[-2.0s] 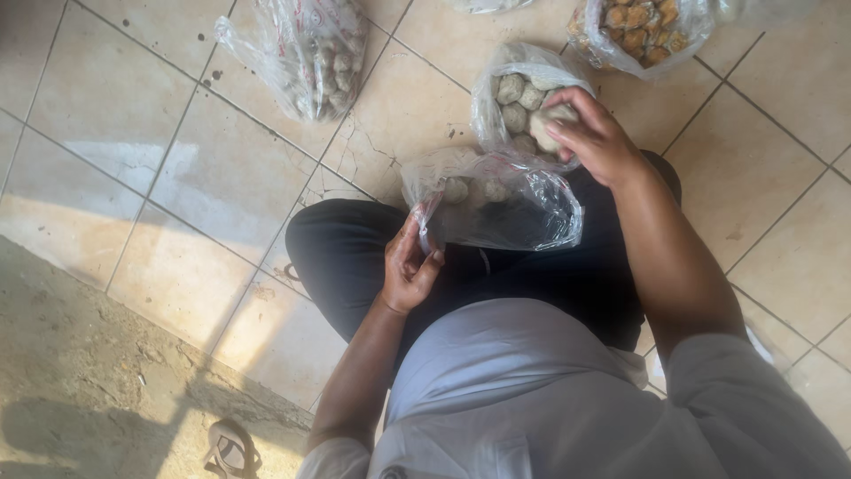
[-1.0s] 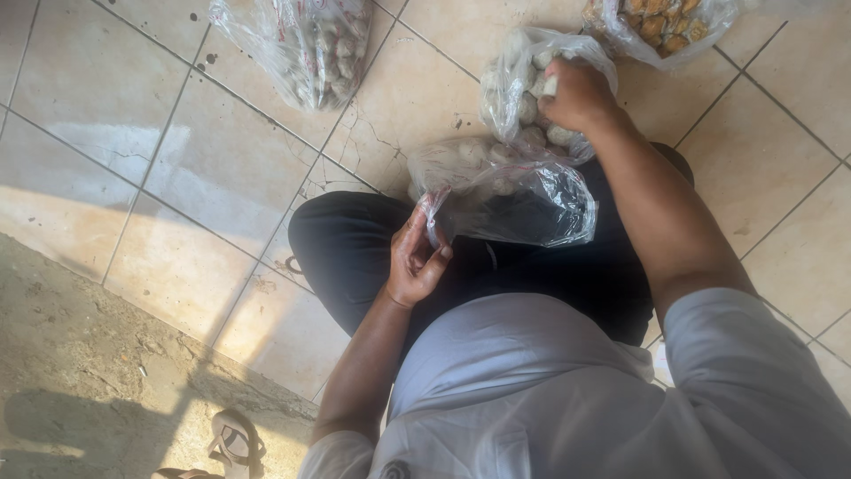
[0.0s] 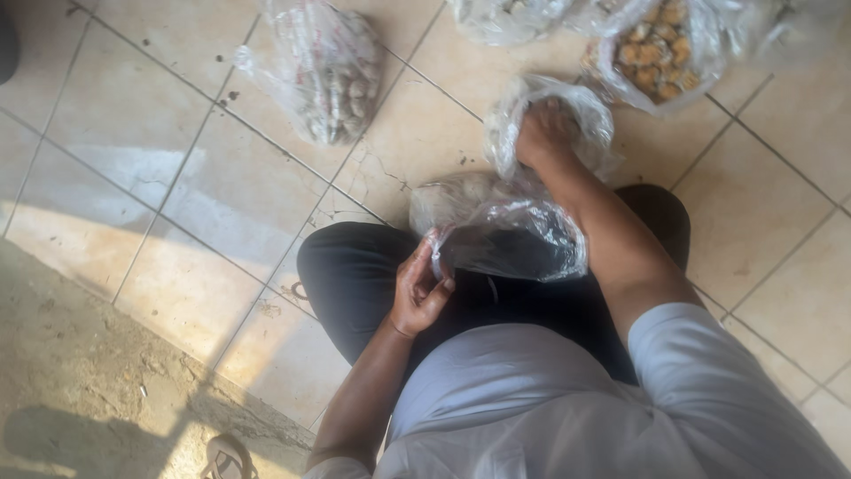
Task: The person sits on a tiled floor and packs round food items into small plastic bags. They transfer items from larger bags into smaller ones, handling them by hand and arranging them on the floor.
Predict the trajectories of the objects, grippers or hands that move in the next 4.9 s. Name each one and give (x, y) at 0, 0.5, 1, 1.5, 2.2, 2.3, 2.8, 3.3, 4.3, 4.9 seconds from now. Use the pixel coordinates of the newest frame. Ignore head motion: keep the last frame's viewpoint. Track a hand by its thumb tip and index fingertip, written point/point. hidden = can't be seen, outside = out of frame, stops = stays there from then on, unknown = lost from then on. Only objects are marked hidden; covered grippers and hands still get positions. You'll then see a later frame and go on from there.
clear bag for a portion of large meatballs: (492, 226) (478, 239) (467, 228) (458, 218) (442, 199) (473, 187) (482, 208) (476, 202) (470, 197) (489, 223)
red-printed bag of small meatballs: (327, 77) (327, 77) (327, 77) (327, 77) (327, 77) (327, 77) (320, 65) (309, 76) (305, 57) (355, 108)
large gray meatball: hidden (543, 93) (504, 240) hidden hidden hidden hidden hidden hidden hidden
left hand: (448, 281)/(435, 227) (446, 263)/(417, 225) (442, 266)/(419, 211) (405, 242)/(390, 205) (500, 265)/(509, 239) (396, 169)/(388, 137) (244, 61)/(245, 69) (326, 147)/(323, 143) (319, 128)/(324, 125) (375, 120)/(368, 79)
right hand: (504, 127)/(529, 100) (535, 106)/(534, 79) (505, 270)/(488, 226) (538, 227)/(536, 196) (455, 188)/(450, 162) (467, 177)/(469, 161) (480, 197)/(476, 178) (466, 194)/(469, 187) (464, 186)/(466, 177) (521, 191)/(523, 183)

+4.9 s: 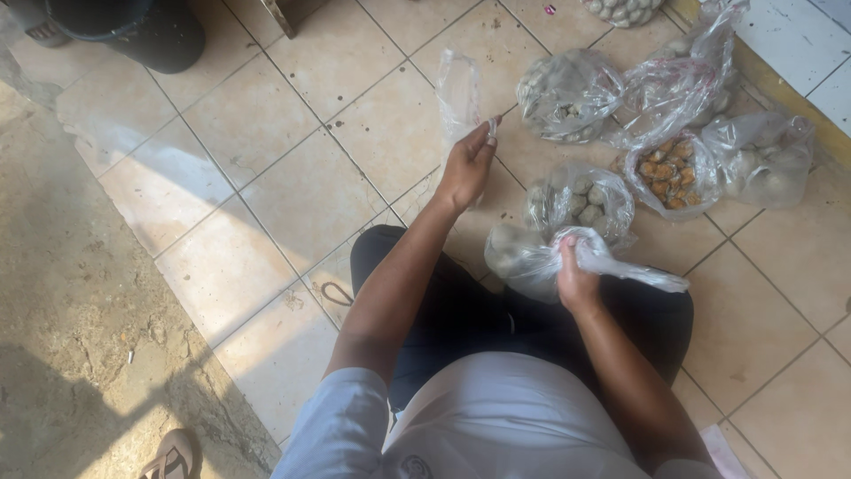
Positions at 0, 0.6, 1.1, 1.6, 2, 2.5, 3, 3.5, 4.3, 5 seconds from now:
clear bag for a portion of large meatballs: (535, 258) (504, 242) (527, 192) (513, 209) (513, 214) (502, 212) (493, 180) (426, 52) hidden hidden
red-printed bag of small meatballs: (465, 144) (466, 180) (490, 199) (498, 212) (500, 224) (490, 218) (488, 183) (416, 61) (359, 17) (359, 17)
left hand: (490, 141)/(493, 118) (433, 241)/(451, 219) (454, 211)/(455, 188) (473, 208)/(484, 189) (491, 221)/(479, 194) (502, 258)/(488, 227) (453, 83)/(469, 102) outside (459, 216)/(452, 198) (456, 207)/(454, 183)
right hand: (569, 236)/(570, 234) (526, 132)/(523, 162) (535, 171)/(538, 168) (486, 228)/(494, 228) (525, 231)/(534, 206) (536, 198)/(535, 188) (606, 241)/(599, 236) (622, 241)/(587, 238) (597, 247)/(576, 243) (583, 226)/(566, 223)

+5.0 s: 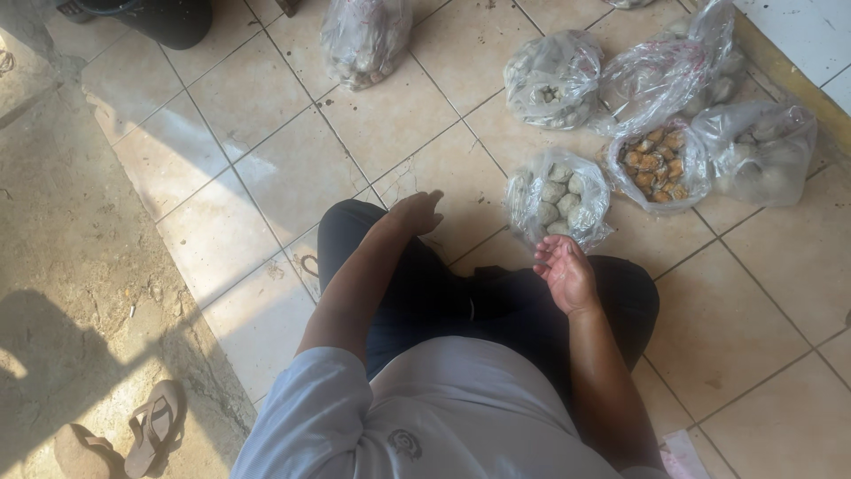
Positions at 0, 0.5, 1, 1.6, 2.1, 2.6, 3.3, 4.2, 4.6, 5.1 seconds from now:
open bag of large gray meatballs: (557, 198) (557, 198) (557, 198) (566, 192) (584, 180) (570, 181) stops
left hand: (442, 217)/(442, 192) (369, 118)/(351, 78) (390, 146)/(371, 108) (531, 184)/(522, 178) (527, 146)/(530, 151) (411, 193)/(404, 181) (414, 188)/(409, 183) (409, 182)/(404, 177) stops
right hand: (568, 244)/(551, 240) (567, 242)/(549, 239) (563, 241)/(549, 234) (581, 213)/(583, 211) (625, 199)/(627, 193) (655, 207)/(671, 206) (655, 219)/(658, 220) (661, 216)/(652, 217) stops

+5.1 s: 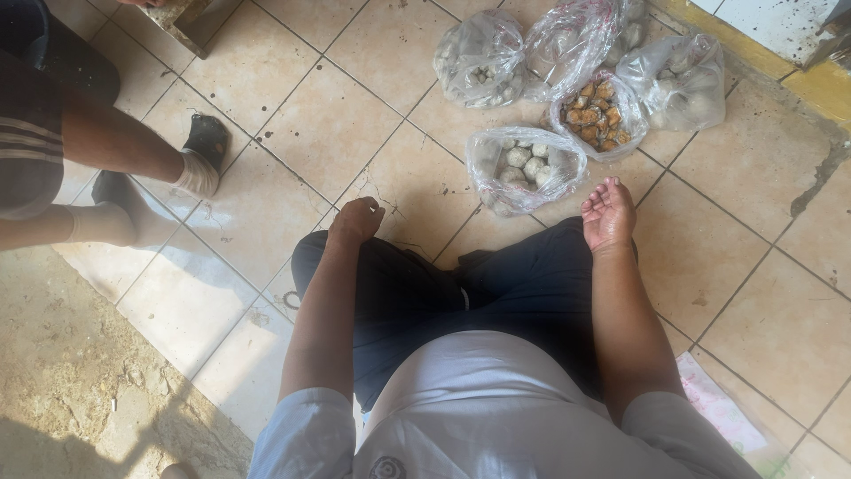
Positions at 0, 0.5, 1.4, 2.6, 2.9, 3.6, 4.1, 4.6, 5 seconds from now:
open bag of large gray meatballs: (525, 168) (525, 168) (528, 188) (521, 170) (522, 170) (522, 173) (526, 181) (521, 189) (530, 179)
round bag of small gray meatballs: (481, 61) (481, 61) (481, 61) (494, 58) (496, 54) (510, 73) stops
left hand: (382, 211)/(376, 208) (382, 212)/(376, 208) (484, 159)/(465, 120) (475, 71)/(463, 47) (482, 65)/(457, 43) (465, 130)/(435, 107) (386, 220)/(377, 209) (398, 244)/(392, 234) (461, 206)/(433, 183)
right hand: (616, 179)/(609, 183) (615, 178)/(607, 181) (571, 187)/(582, 185) (564, 174)/(571, 174) (566, 172)/(572, 172) (565, 174)/(571, 173) (566, 178)/(572, 176) (564, 192)/(574, 193) (545, 198)/(578, 178)

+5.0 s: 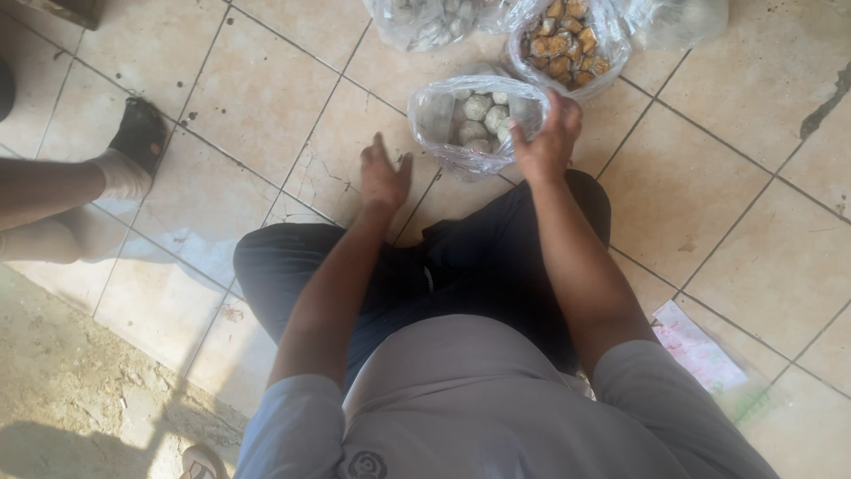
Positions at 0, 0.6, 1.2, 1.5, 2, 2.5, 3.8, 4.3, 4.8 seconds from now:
open bag of large gray meatballs: (479, 122) (465, 122) (448, 128) (449, 127) (442, 129) (486, 137) stops
stack of red-printed plastic bags: (695, 346) (695, 346) (695, 346) (695, 346) (695, 346) (695, 346) (685, 273) (654, 256) (655, 255)
clear wrapper with green print: (745, 397) (745, 397) (745, 397) (745, 397) (745, 397) (745, 397) (754, 285) (826, 279) (746, 367)
left hand: (412, 154)/(374, 130) (416, 126)/(425, 134) (397, 125)/(402, 129) (394, 111)/(403, 112) (429, 168)/(383, 144) (390, 165)/(381, 158) (542, 226)/(550, 207) (608, 266)/(600, 266) (616, 270)/(623, 263)
right hand: (512, 123)/(550, 90) (504, 117)/(499, 111) (505, 129)/(502, 122) (513, 122)/(508, 117) (471, 153)/(482, 112) (660, 202)/(680, 197) (722, 292)/(720, 290) (772, 307)/(780, 307) (668, 295)/(680, 284)

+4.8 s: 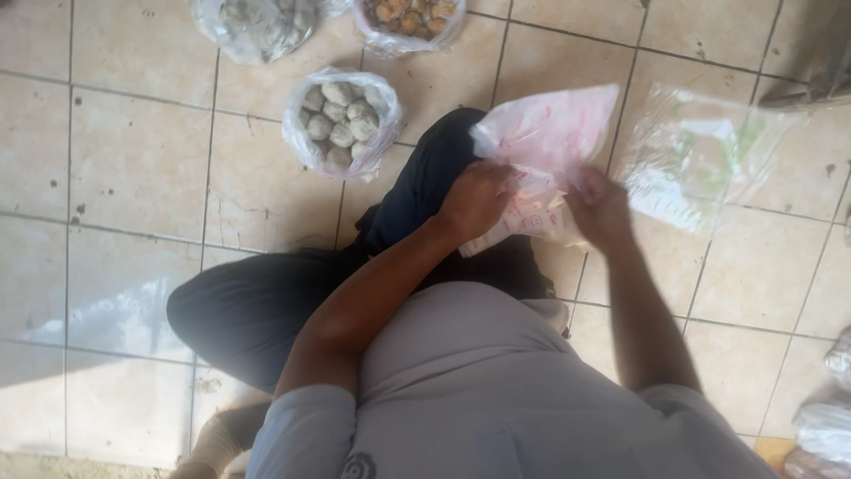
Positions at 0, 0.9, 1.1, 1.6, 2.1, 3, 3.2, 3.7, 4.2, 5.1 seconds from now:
open bag of large gray meatballs: (342, 121) (342, 121) (342, 121) (342, 121) (342, 121) (398, 95) (439, 60) (447, 44) stops
round bag of small gray meatballs: (258, 25) (258, 25) (258, 25) (258, 25) (258, 25) (258, 25) (227, 8) (250, 54) (300, 104) (285, 118)
stack of red-printed plastic bags: (548, 157) (573, 140) (587, 149) (600, 143) stops
empty red-printed plastic bag: hidden (696, 153) (707, 119) (562, 169) (316, 253) (201, 118) stops
left hand: (510, 189)/(514, 180) (557, 220)/(555, 171) (601, 206)/(644, 145) (483, 199)/(516, 156) (194, 277)/(189, 251) (248, 40)/(168, 2) (244, 5)/(223, 6) (263, 110)/(269, 115) (267, 206)/(270, 204) (267, 216)/(246, 169)
right hand: (569, 188)/(576, 173) (839, 144)/(809, 144) (849, 126)/(809, 131) (594, 134)/(625, 95) (630, 159)/(644, 147) (456, 42)/(456, 41) outside (425, 94)/(429, 73) (330, 124)/(326, 118) outside

